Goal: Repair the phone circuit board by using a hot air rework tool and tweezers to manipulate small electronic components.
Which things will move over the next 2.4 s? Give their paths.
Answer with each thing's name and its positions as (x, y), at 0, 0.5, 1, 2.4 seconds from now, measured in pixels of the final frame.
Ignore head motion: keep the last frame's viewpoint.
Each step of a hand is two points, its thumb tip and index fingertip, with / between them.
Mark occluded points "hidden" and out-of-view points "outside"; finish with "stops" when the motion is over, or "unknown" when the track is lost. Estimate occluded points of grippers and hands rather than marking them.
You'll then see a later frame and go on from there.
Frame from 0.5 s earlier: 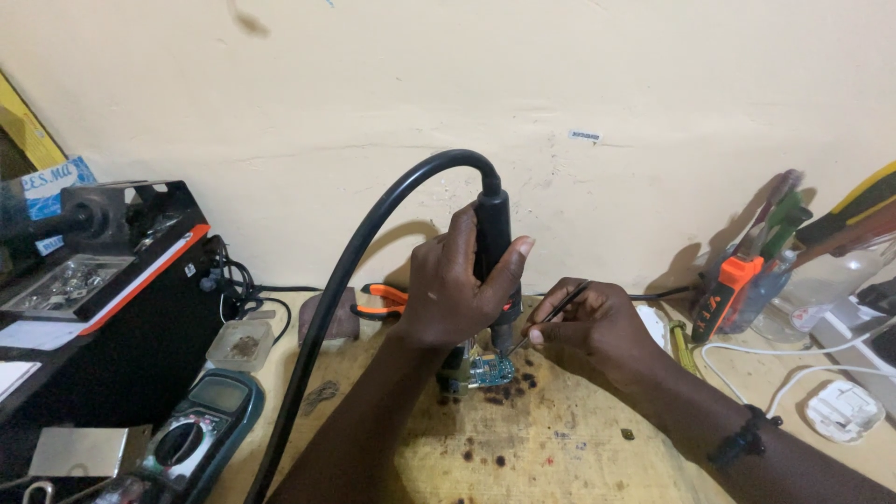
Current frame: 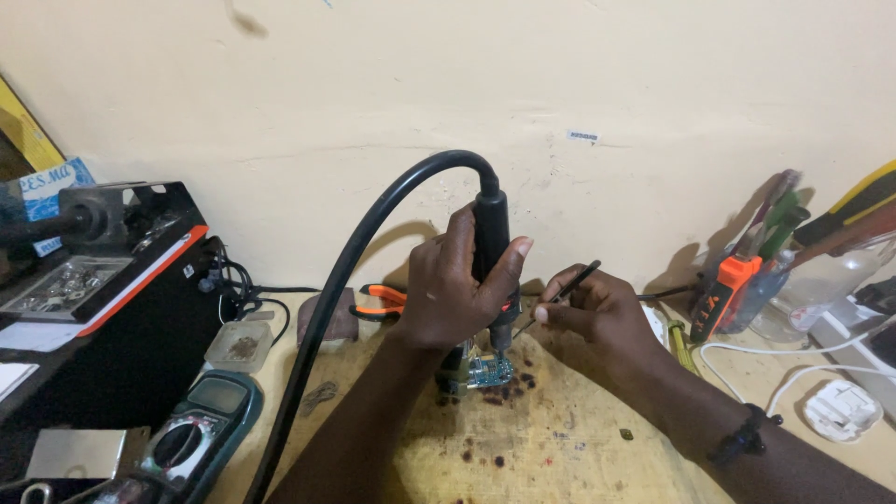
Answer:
right hand: (533, 315)/(541, 297) (538, 303)/(550, 287) (544, 296)/(558, 286) (514, 324)/(528, 308)

